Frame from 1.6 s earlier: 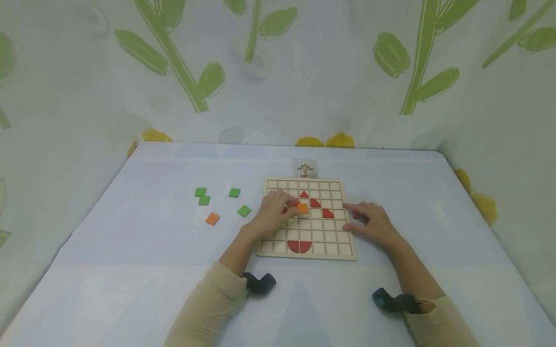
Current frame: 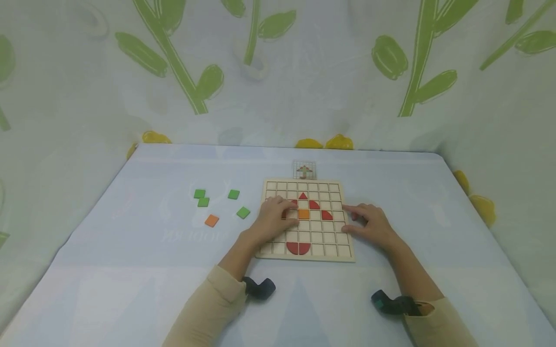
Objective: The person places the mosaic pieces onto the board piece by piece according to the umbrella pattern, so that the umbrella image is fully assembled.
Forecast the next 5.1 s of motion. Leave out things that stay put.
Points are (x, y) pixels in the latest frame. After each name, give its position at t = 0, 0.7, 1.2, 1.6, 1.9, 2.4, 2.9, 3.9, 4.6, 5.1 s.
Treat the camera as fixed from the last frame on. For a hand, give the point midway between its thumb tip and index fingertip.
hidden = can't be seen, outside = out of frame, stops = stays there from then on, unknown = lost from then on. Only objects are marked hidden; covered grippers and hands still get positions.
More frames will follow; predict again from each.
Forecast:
orange square tile: (211, 221) (211, 221) (211, 221) (211, 221) (211, 221) (212, 220) (218, 218) (239, 217) (258, 220) (275, 220)
left hand: (298, 215) (277, 217) (255, 219) (236, 215) (224, 217) (208, 220) (212, 221) (234, 220) (255, 221) (271, 221)

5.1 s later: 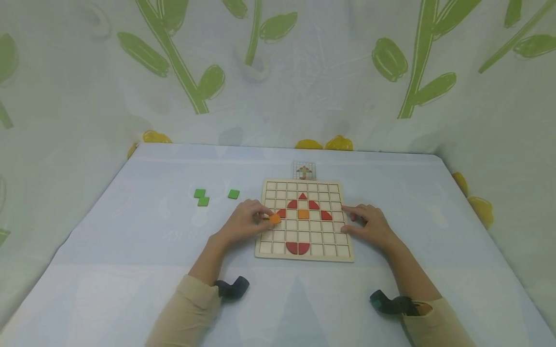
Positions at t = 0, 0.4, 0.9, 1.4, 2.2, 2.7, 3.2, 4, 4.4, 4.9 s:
orange square tile: (275, 220) (287, 222) (299, 229) (302, 235) stops
left hand: (271, 221) (284, 224) (295, 230) (298, 236) (300, 236) (297, 230) (283, 221) (255, 212) (244, 212) (241, 212)

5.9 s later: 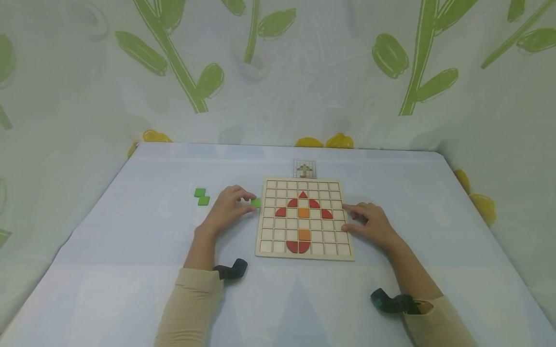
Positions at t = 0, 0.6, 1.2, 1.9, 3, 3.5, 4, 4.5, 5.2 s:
green square tile: (256, 203) (270, 204) (285, 202) (300, 201) stops
left hand: (254, 205) (268, 206) (283, 204) (300, 202) (302, 201) (290, 199) (278, 204) (260, 204) (239, 195)

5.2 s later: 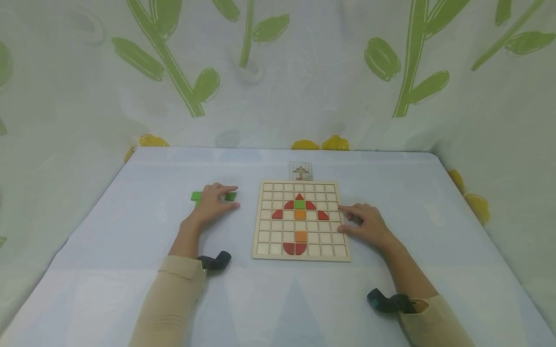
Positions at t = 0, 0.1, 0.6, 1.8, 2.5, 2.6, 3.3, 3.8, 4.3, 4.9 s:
green square tile: (230, 197) (230, 197) (234, 197) (253, 200) (272, 201) (275, 201) (298, 205) (310, 212) stops
left hand: (235, 197) (233, 196) (232, 198) (250, 202) (271, 202) (274, 203) (297, 207) (309, 213) stops

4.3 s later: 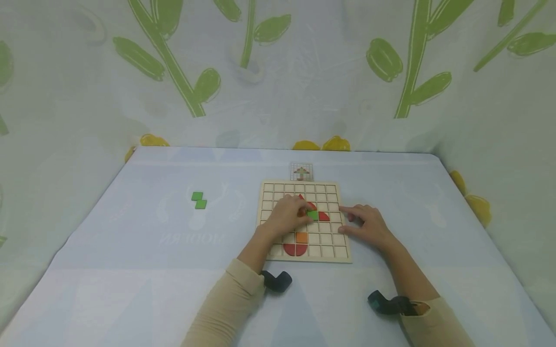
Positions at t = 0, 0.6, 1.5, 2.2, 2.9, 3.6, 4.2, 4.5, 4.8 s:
green square tile: (201, 204) (201, 204) (201, 204) (201, 204) (201, 204) (201, 204) (204, 208) (208, 210) (213, 211)
left hand: (312, 216) (310, 217) (286, 221) (257, 220) (220, 210) (199, 206) (202, 210) (207, 211) (212, 212)

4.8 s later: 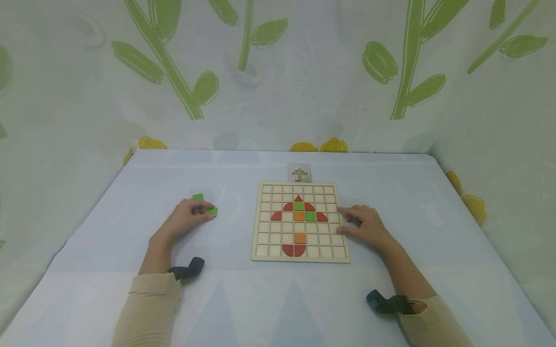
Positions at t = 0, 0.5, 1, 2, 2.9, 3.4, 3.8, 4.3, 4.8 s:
green square tile: (212, 212) (217, 212) (227, 213) (254, 210) (276, 213) (282, 215) (285, 215) stops
left hand: (211, 213) (216, 214) (225, 215) (253, 211) (276, 214) (282, 217) stops

